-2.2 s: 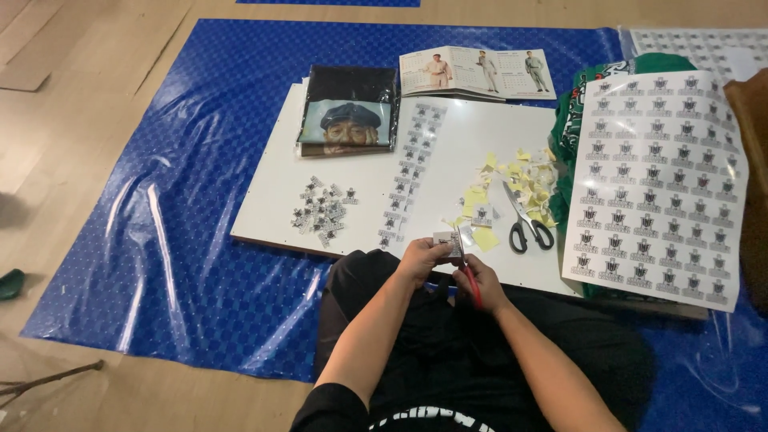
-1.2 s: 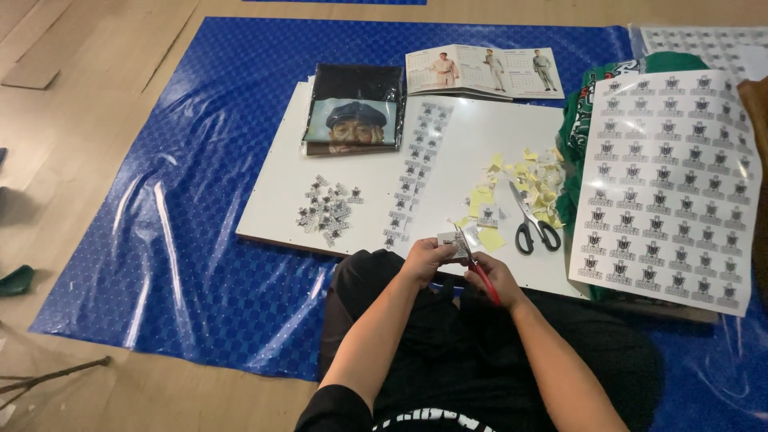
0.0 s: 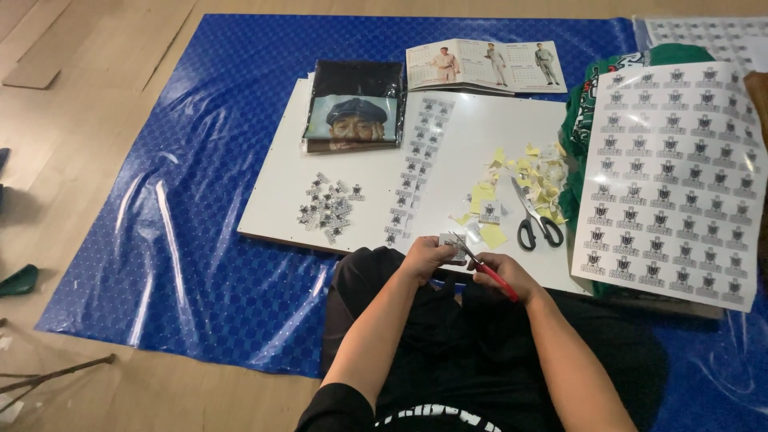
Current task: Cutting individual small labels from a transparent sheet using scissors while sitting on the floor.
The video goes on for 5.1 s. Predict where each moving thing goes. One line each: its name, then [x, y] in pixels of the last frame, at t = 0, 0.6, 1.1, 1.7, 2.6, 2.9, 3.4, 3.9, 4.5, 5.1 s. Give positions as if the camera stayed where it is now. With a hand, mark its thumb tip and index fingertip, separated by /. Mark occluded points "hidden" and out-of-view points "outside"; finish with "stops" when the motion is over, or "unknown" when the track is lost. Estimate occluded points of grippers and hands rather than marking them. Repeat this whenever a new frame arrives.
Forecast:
small transparent printed label piece: [454, 246] [454, 247] [455, 249] [454, 249] [457, 249] [462, 252] [468, 253] stops
left hand: [455, 254]/[457, 248] [454, 258]/[455, 252] [454, 257]/[453, 253] [455, 258]/[454, 255] [455, 252]/[454, 249] [461, 257]/[457, 257] [464, 261]/[461, 262] [470, 265]/[459, 270] [471, 261]/[461, 274] [473, 265]/[462, 277]
right hand: [470, 279]/[470, 271] [472, 282]/[471, 274] [471, 282]/[471, 275] [469, 282]/[469, 274] [469, 278]/[471, 273] [472, 276]/[470, 271] [469, 278]/[465, 262] [466, 281]/[468, 272] [467, 276]/[472, 278] [464, 274]/[473, 289]

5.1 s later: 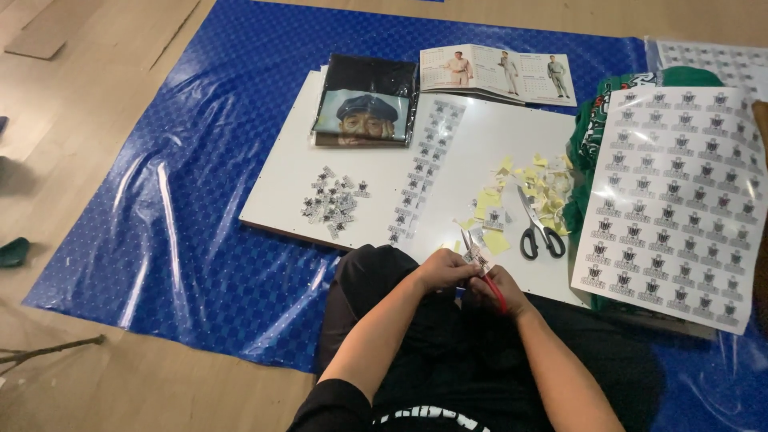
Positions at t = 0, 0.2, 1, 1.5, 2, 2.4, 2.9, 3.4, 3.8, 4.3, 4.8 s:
red-handled scissors: [482, 271] [482, 272] [492, 268] [501, 260] [501, 257] [499, 256] [495, 258] [495, 256] [475, 268] stops
small transparent printed label piece: [479, 262] [479, 262] [478, 261] [475, 258] [473, 264] [469, 265] [464, 260] [464, 261] [457, 251] stops
left hand: [478, 273]/[466, 284] [478, 273]/[467, 285] [471, 263]/[469, 268] [467, 263]/[463, 266] [464, 258]/[467, 262] [464, 260]/[464, 262] [468, 261]/[466, 253] [468, 264]/[464, 256] [458, 249]/[453, 242] stops
right hand: [468, 280]/[475, 296] [467, 281]/[475, 297] [479, 281]/[478, 274] [484, 274]/[488, 259] [481, 272]/[487, 253] [497, 258]/[486, 253] [476, 261]/[482, 254] [474, 263]/[486, 248] [464, 281]/[467, 269] stops

